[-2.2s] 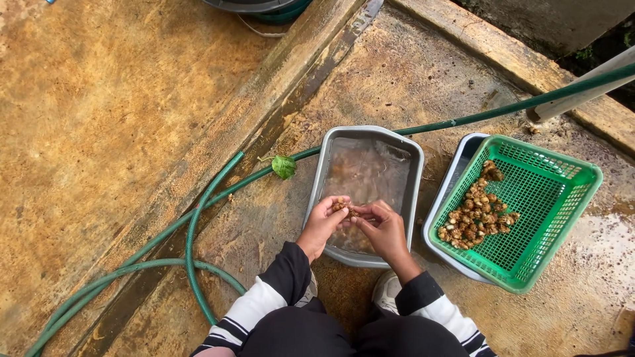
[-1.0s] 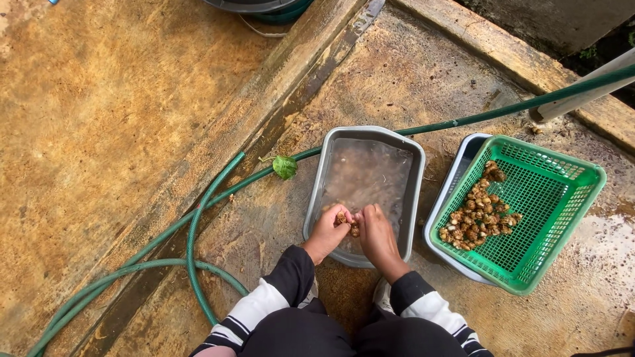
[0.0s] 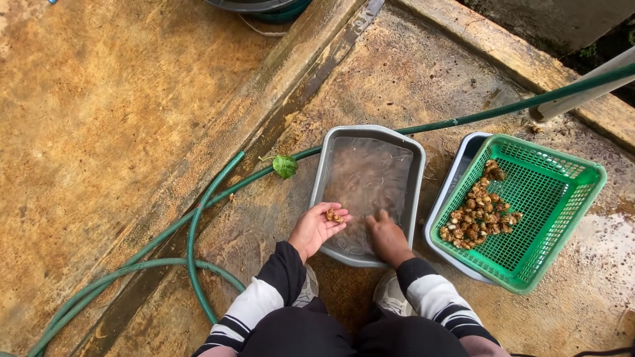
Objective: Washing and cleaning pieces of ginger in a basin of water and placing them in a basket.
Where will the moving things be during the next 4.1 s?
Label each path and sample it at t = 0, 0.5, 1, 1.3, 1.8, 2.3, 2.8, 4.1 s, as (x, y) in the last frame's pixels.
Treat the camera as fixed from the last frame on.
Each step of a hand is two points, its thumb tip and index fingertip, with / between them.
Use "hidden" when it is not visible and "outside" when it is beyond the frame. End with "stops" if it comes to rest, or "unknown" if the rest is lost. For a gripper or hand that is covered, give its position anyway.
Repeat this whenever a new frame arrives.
small knobby ginger cluster: (333, 215) (349, 210) (354, 214) (348, 215) (364, 219) (556, 192) (520, 176) (520, 176)
left hand: (326, 204)/(339, 206) (351, 218)/(353, 201) (354, 221)/(356, 204) (345, 213)/(353, 207) (347, 217)/(359, 221) (323, 210)/(323, 204) (323, 214)/(328, 209) (332, 203)/(341, 204)
right hand: (379, 229)/(373, 217) (351, 214)/(350, 210) (356, 214)/(359, 219) (370, 211)/(372, 219) (365, 226)/(362, 211) (370, 216)/(367, 207) (368, 239)/(360, 228) (360, 222)/(351, 199)

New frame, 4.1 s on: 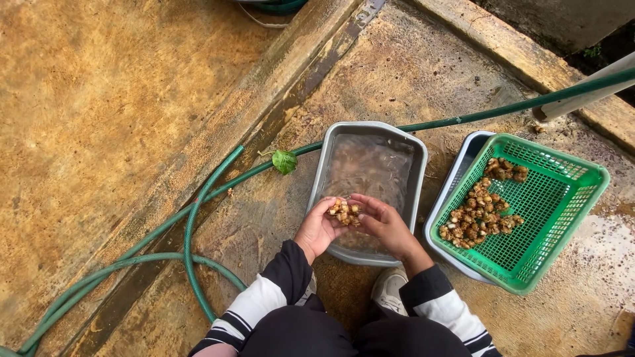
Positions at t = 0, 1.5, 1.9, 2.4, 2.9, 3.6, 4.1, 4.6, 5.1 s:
handful of brown ginger pieces: (344, 213) (331, 214) (341, 217) (346, 224) (350, 220) (351, 216) (354, 214) (355, 219) (360, 220)
left hand: (332, 200)/(340, 201) (322, 195)/(337, 203) (335, 195)/(351, 209) (344, 200)/(357, 208) (354, 213)/(358, 212) (357, 214)/(357, 213) (358, 216)/(354, 211) (358, 222)/(355, 216) (358, 226)/(357, 217)
right hand: (360, 219)/(351, 196) (372, 222)/(372, 218) (447, 208)/(452, 200) (364, 208)/(362, 203) (367, 212)/(362, 209) (365, 211)/(362, 214) (365, 217)/(367, 206) (366, 223)/(363, 212) (368, 222)/(375, 222)

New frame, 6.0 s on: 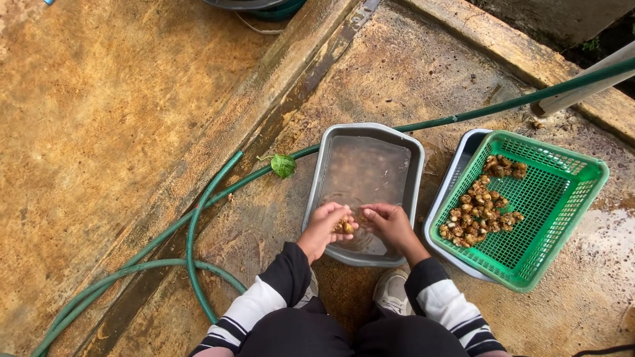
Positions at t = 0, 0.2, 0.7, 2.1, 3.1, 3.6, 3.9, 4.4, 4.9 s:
handful of brown ginger pieces: (344, 225) (336, 219) (337, 213) (348, 220) (351, 219) (352, 222) (355, 223) (357, 224) (351, 218)
left hand: (345, 211)/(349, 214) (333, 206)/(343, 205) (337, 209)/(338, 203) (347, 210)/(350, 216) (360, 223)/(359, 220) (357, 225)/(355, 216) (357, 226)/(355, 218) (361, 228)/(358, 220) (362, 222)/(357, 218)
right hand: (365, 217)/(361, 213) (379, 228)/(377, 218) (345, 221)/(344, 209) (354, 221)/(351, 209) (369, 205)/(366, 212) (360, 216)/(360, 211) (363, 216)/(361, 211) (368, 218)/(369, 213) (373, 211)/(369, 212)

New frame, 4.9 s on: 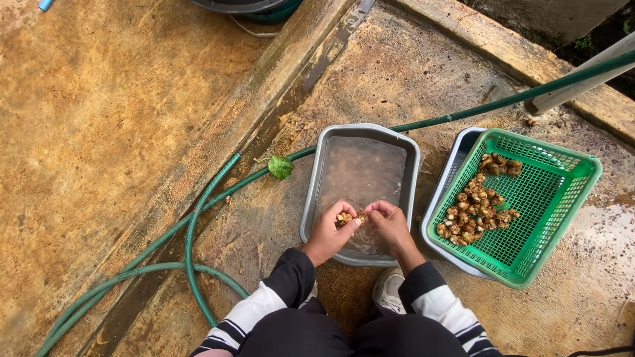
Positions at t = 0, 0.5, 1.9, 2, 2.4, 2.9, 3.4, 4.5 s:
handful of brown ginger pieces: (347, 218) (339, 220) (347, 212) (348, 213) (350, 217) (346, 218) (335, 224) (301, 223)
left hand: (358, 222)/(353, 218) (342, 217)/(340, 218) (357, 218)/(352, 213) (357, 219)/(349, 218) (359, 223)/(353, 223) (356, 222)/(352, 224) (339, 209)/(343, 214) (298, 207)/(308, 207)
right hand: (369, 211)/(365, 212) (354, 207)/(344, 206) (361, 216)/(359, 210) (362, 218)/(359, 212) (366, 218)/(362, 216) (367, 216)/(363, 212) (365, 216)/(362, 214) (352, 283)/(331, 279)

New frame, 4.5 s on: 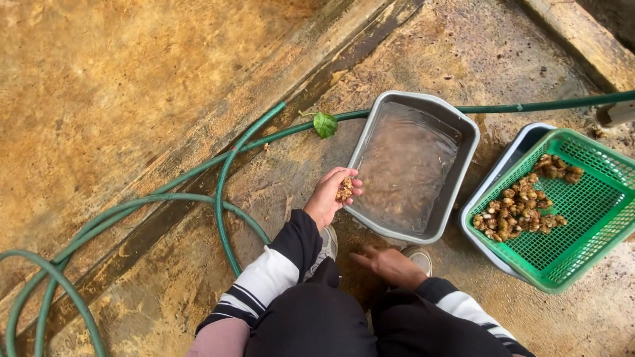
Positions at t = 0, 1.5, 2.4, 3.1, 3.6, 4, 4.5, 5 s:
handful of brown ginger pieces: (344, 188) (386, 191) (384, 204) (394, 195) (395, 196) (396, 192) (391, 198) (397, 200)
left hand: (346, 171)/(355, 174) (384, 191)/(388, 190) (386, 196)/(390, 197) (392, 194)/(395, 193) (391, 202)/(392, 196) (389, 196)/(393, 191) (388, 196)/(389, 199) (393, 202)/(394, 199)
right hand: (374, 260)/(353, 251) (393, 197)/(392, 192) (399, 201)/(396, 196) (396, 196)/(391, 198) (402, 201)/(399, 202) (406, 199)/(403, 203) (401, 204)/(402, 194) (406, 206)/(402, 198)

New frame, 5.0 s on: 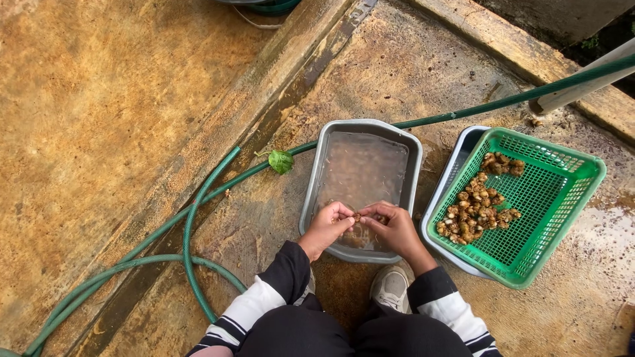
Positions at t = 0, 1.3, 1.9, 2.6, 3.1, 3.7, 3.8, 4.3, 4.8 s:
handful of brown ginger pieces: (355, 217) (327, 217) (333, 208) (347, 204) (352, 206) (354, 213) stops
left hand: (352, 220)/(352, 217) (324, 205)/(333, 206) (325, 195)/(341, 203) (340, 206)/(344, 189) (347, 209)/(357, 208) (352, 220)/(361, 214) (352, 220)/(361, 214) (348, 216)/(350, 213) (352, 217)/(352, 217)
right hand: (364, 221)/(359, 214) (367, 228)/(369, 224) (404, 202)/(407, 211) (352, 215)/(352, 206) (354, 217)/(356, 200) (361, 214)/(361, 214) (364, 210)/(363, 211) (359, 220)/(358, 210) (361, 222)/(364, 225)

